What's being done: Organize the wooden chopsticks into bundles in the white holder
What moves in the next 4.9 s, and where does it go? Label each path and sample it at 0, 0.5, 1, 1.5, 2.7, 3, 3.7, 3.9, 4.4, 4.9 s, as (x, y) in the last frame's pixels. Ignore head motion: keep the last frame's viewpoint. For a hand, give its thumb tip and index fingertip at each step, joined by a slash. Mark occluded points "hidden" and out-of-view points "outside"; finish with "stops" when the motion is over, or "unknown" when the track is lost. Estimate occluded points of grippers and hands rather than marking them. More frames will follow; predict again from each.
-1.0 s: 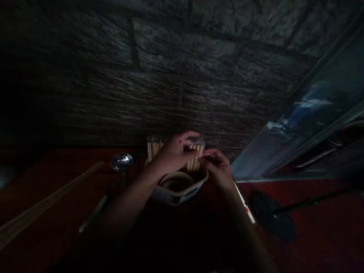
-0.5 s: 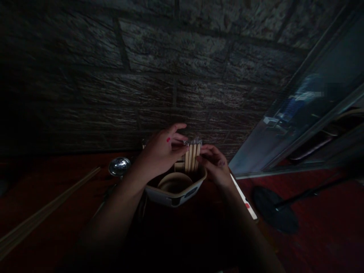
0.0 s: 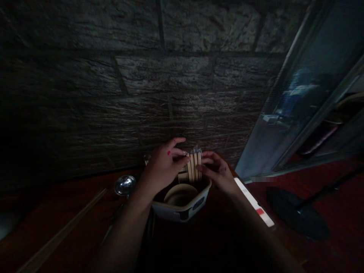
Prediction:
left hand: (190, 157)/(188, 141) (192, 158)/(190, 142) (195, 158)/(192, 143) (196, 160)/(194, 146) (197, 160)/(195, 148) (197, 163)/(196, 149) (198, 162)/(197, 149) stops
right hand: (198, 167)/(201, 156) (199, 167)/(202, 164) (199, 166)/(202, 162) (200, 165)/(204, 161) (199, 167)/(203, 162) (198, 170)/(200, 161) stops

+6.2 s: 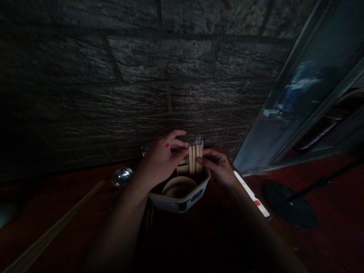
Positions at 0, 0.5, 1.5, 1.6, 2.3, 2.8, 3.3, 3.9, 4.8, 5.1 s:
left hand: (190, 150)/(189, 134) (191, 150)/(192, 138) (194, 151)/(194, 137) (194, 151)/(194, 137) (196, 152)/(195, 138) (197, 152)/(196, 139) (197, 152)/(197, 143) (199, 153)/(199, 148) stops

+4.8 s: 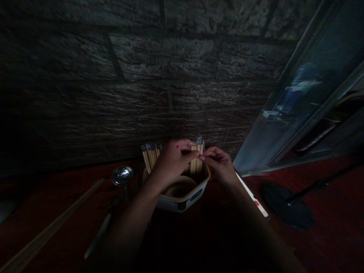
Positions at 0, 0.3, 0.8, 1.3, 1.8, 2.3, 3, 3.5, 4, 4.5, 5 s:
left hand: (200, 153)/(199, 147) (199, 152)/(200, 147) (199, 155)/(200, 148) (202, 155)/(201, 151) (202, 154)/(201, 147) (201, 152)/(198, 141) (200, 151)/(197, 137) (200, 152)/(195, 134) (188, 138)/(179, 122) (134, 109)/(134, 107) (196, 143)/(186, 124)
right hand: (201, 158)/(204, 155) (200, 158)/(202, 152) (200, 159)/(202, 153) (199, 159)/(202, 153) (200, 160)/(201, 153) (201, 159)/(202, 152) (203, 156)/(205, 155) (202, 157)/(206, 154) (201, 158)/(205, 151) (209, 152)/(205, 148) (202, 159)/(203, 144)

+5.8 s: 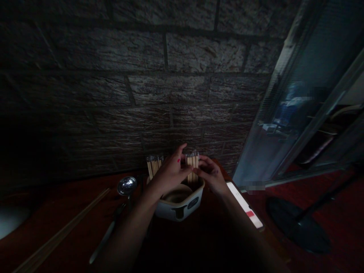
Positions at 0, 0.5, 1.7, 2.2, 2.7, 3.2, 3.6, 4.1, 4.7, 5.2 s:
left hand: (192, 166)/(188, 144) (192, 165)/(189, 145) (193, 165)/(191, 146) (192, 164)/(191, 146) (192, 163)/(190, 146) (191, 164)/(191, 147) (193, 164)/(191, 147) (193, 163)/(190, 146) (182, 153)/(174, 135) (162, 137)/(159, 128)
right hand: (195, 170)/(197, 158) (195, 170)/(196, 159) (194, 171)/(195, 160) (193, 171)/(195, 162) (195, 170)/(196, 161) (194, 171)/(195, 164) (197, 169)/(198, 162) (199, 166)/(200, 162) (204, 162)/(201, 162) (219, 154)/(211, 164)

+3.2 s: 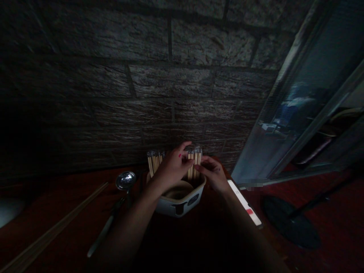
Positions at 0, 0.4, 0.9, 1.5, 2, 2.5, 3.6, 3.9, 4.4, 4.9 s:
left hand: (193, 161)/(193, 143) (195, 160)/(193, 143) (195, 160)/(193, 142) (185, 149)/(177, 130) (166, 130)/(163, 122) (103, 170)/(106, 166) (142, 146)/(139, 136) (148, 156)/(145, 140) (149, 166)/(151, 149) (152, 166)/(153, 158)
right hand: (196, 168)/(197, 160) (199, 165)/(200, 159) (201, 163)/(202, 159) (207, 159)/(203, 158) (222, 152)/(213, 161) (231, 151)/(229, 169) (201, 138)/(205, 146) (152, 158)/(151, 132) (158, 163)/(157, 137) (155, 164)/(155, 143)

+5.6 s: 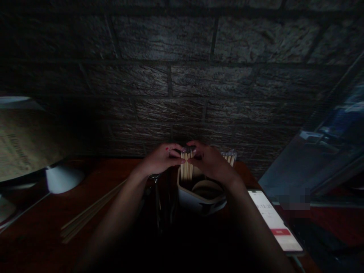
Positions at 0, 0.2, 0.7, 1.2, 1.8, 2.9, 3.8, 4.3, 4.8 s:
left hand: (186, 162)/(187, 154) (187, 162)/(188, 154) (187, 163)/(189, 155) (187, 162)/(190, 153) (190, 165)/(191, 154) (192, 164)/(196, 161) (192, 164)/(194, 158) (187, 162)/(187, 151) (187, 162)/(187, 161)
right hand: (190, 160)/(185, 147) (190, 160)/(185, 147) (190, 162)/(186, 147) (191, 162)/(185, 149) (192, 162)/(186, 148) (194, 160)/(188, 153) (193, 161)/(189, 153) (193, 161)/(191, 145) (191, 165)/(187, 148)

